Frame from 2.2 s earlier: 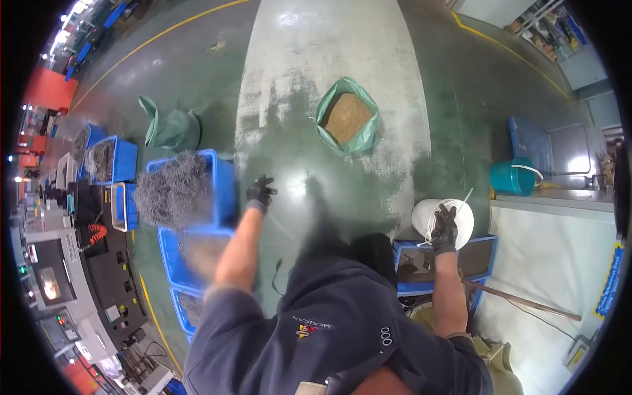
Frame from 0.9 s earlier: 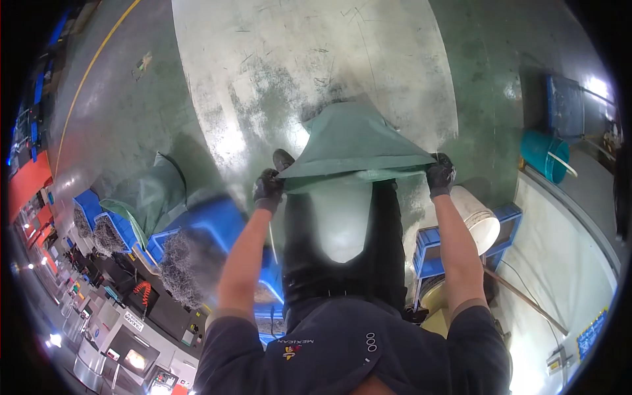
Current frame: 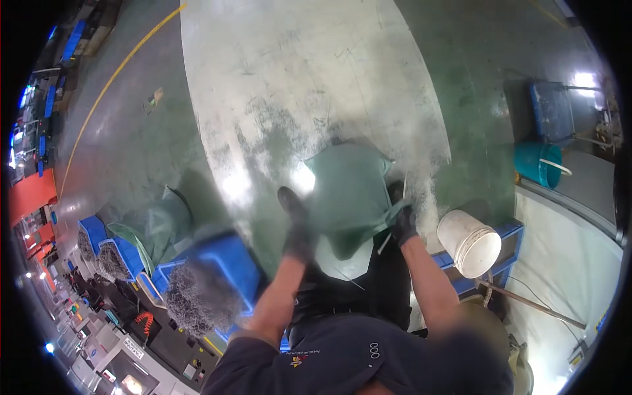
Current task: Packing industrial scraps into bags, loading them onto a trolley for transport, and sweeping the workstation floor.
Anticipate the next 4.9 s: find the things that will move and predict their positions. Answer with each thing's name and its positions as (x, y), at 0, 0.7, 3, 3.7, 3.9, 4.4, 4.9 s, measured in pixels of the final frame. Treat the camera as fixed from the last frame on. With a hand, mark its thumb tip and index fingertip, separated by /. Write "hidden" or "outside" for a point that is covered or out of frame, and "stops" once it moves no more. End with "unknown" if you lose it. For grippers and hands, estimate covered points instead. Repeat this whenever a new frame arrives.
green woven sack: (350, 197) (364, 194) (371, 185) (373, 188) (377, 185) (372, 197) (366, 195)
white zip tie: (393, 225) (414, 237) (446, 215) hidden hidden hidden (397, 217)
white zip tie: (348, 279) (337, 272) (228, 248) stops
left hand: (308, 219)/(314, 216) (306, 216)/(312, 223) (269, 228)/(260, 211) (356, 208)/(368, 194) (370, 200)/(379, 180) (361, 195)/(371, 187) (372, 202)/(383, 181)
right hand: (402, 208)/(401, 203) (411, 228)/(411, 223) (443, 227)/(457, 210) (405, 206)/(405, 190) (402, 201)/(399, 188) (395, 208)/(395, 176) (384, 192)/(378, 167)

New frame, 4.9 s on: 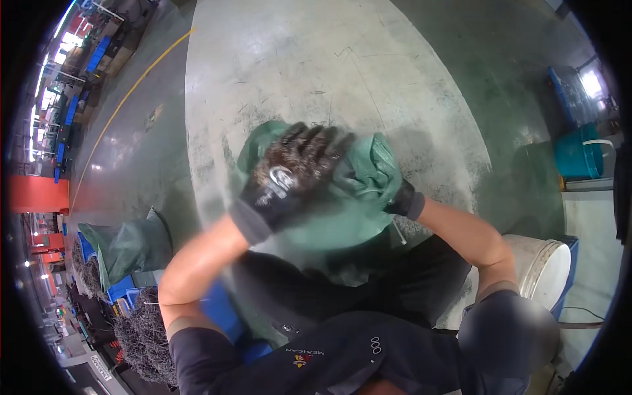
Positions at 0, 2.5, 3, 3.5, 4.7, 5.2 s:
white zip tie: (399, 233) hidden hidden hidden (390, 180) (364, 179)
left hand: (341, 194)/(349, 137) (338, 162)/(357, 155) (354, 176)/(363, 154) (361, 191)/(368, 171) (354, 180)/(363, 163) (357, 191)/(362, 169)
right hand: (367, 189)/(352, 156) (395, 91)/(395, 83) (395, 91)/(397, 86) (366, 173)/(359, 163) (368, 197)/(358, 192) (356, 198)/(349, 198)

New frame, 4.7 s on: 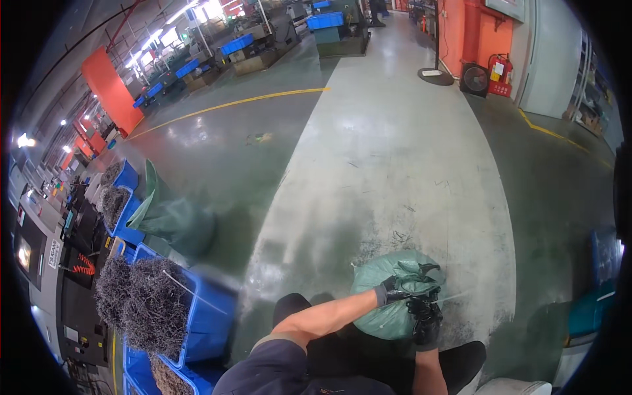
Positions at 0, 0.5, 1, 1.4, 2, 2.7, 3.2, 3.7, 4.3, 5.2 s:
green woven sack: (397, 293) (393, 295) (393, 287) (394, 292) (394, 296) (403, 298) (404, 299) (405, 299) (402, 300) (400, 309)
white zip tie: (446, 298) (427, 291) (409, 284) (410, 289) (426, 291) (443, 293) (420, 278) (419, 279) (418, 278) (415, 275)
left hand: (418, 289)/(429, 280) (420, 298)/(430, 283) (367, 306)/(376, 315) (389, 315)/(401, 324) (391, 268)/(394, 268) (413, 283)/(410, 279) (411, 280)/(409, 277) (409, 282)/(409, 276) (409, 285)/(412, 277) (417, 267)/(419, 267)
right hand: (425, 305)/(419, 299) (415, 303)/(409, 301) (417, 293)/(413, 286) (422, 294)/(418, 290) (407, 304)/(399, 291) (438, 295)/(433, 284) (424, 291)/(424, 284) (423, 289)/(422, 286) (419, 287)/(419, 286) (415, 274)/(416, 271)

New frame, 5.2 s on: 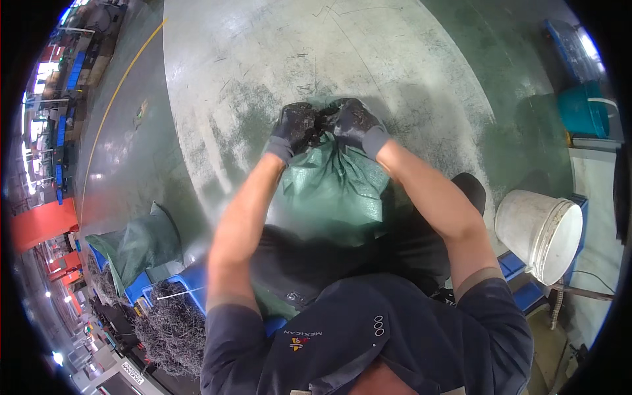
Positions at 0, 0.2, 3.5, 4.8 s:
left hand: (320, 119)/(323, 117) (317, 126)/(317, 121) (121, 356)/(127, 355) (59, 240)/(59, 230)
right hand: (327, 126)/(327, 121) (345, 138)/(341, 133) (88, 280)/(93, 289) (52, 222)/(57, 225)

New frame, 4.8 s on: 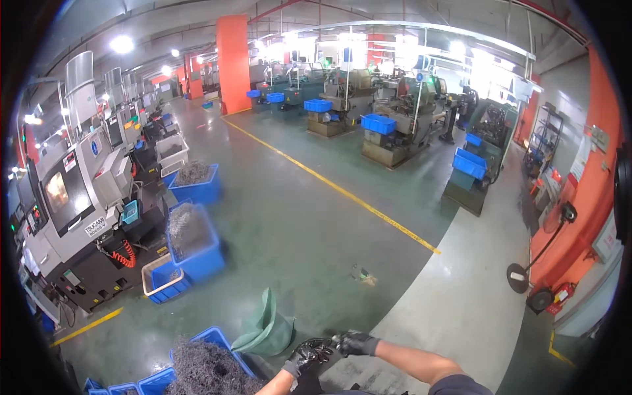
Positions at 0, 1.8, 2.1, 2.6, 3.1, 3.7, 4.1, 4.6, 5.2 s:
white zip tie: hidden (255, 274) (268, 271) (268, 261) (269, 257) (283, 261) (285, 269) (281, 303) (263, 306)
left hand: (321, 349)/(327, 344) (234, 289)/(238, 287) (245, 280)/(248, 281) (246, 287)/(247, 285) (255, 290)/(257, 289) (274, 296)/(279, 296) (296, 331)/(294, 333) (257, 357)/(245, 356) (253, 336)/(257, 332)
right hand: (339, 343)/(333, 341) (303, 258)/(292, 262) (287, 255)/(277, 248) (291, 286)/(278, 282) (265, 250)/(260, 257) (275, 259)/(271, 267) (287, 274)/(284, 277) (282, 302)/(267, 302) (261, 308)/(265, 313)

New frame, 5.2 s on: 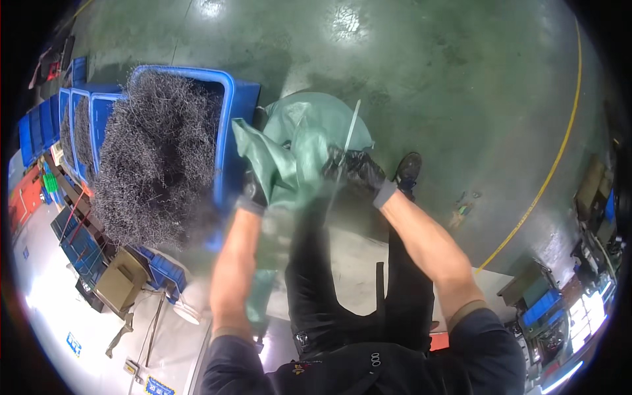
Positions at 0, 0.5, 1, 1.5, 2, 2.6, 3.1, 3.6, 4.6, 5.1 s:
green woven sack: (301, 148) (321, 199) (340, 209) (343, 207) (345, 210) (353, 236) (346, 207) (342, 217) (343, 187) (343, 193)
white zip tie: (346, 150) (396, 214) (410, 214) (413, 219) hidden hidden (378, 236) (351, 243) (398, 230) (379, 203)
left hand: (270, 148)/(285, 143) (292, 250)/(290, 235) (294, 265)/(287, 256) (375, 246)/(371, 232) (374, 252)/(380, 247) (373, 257)/(378, 250) (339, 234)/(330, 213) (333, 252)/(332, 242) (352, 201)/(353, 190) (353, 206)/(356, 192)
right hand: (338, 148)/(328, 168) (396, 202)/(389, 207) (409, 199)/(404, 195) (410, 213)/(406, 208) (399, 234)/(391, 218) (365, 240)/(359, 236) (372, 240)/(368, 237) (341, 243)/(338, 242) (408, 214)/(388, 217) (390, 192)/(372, 189)

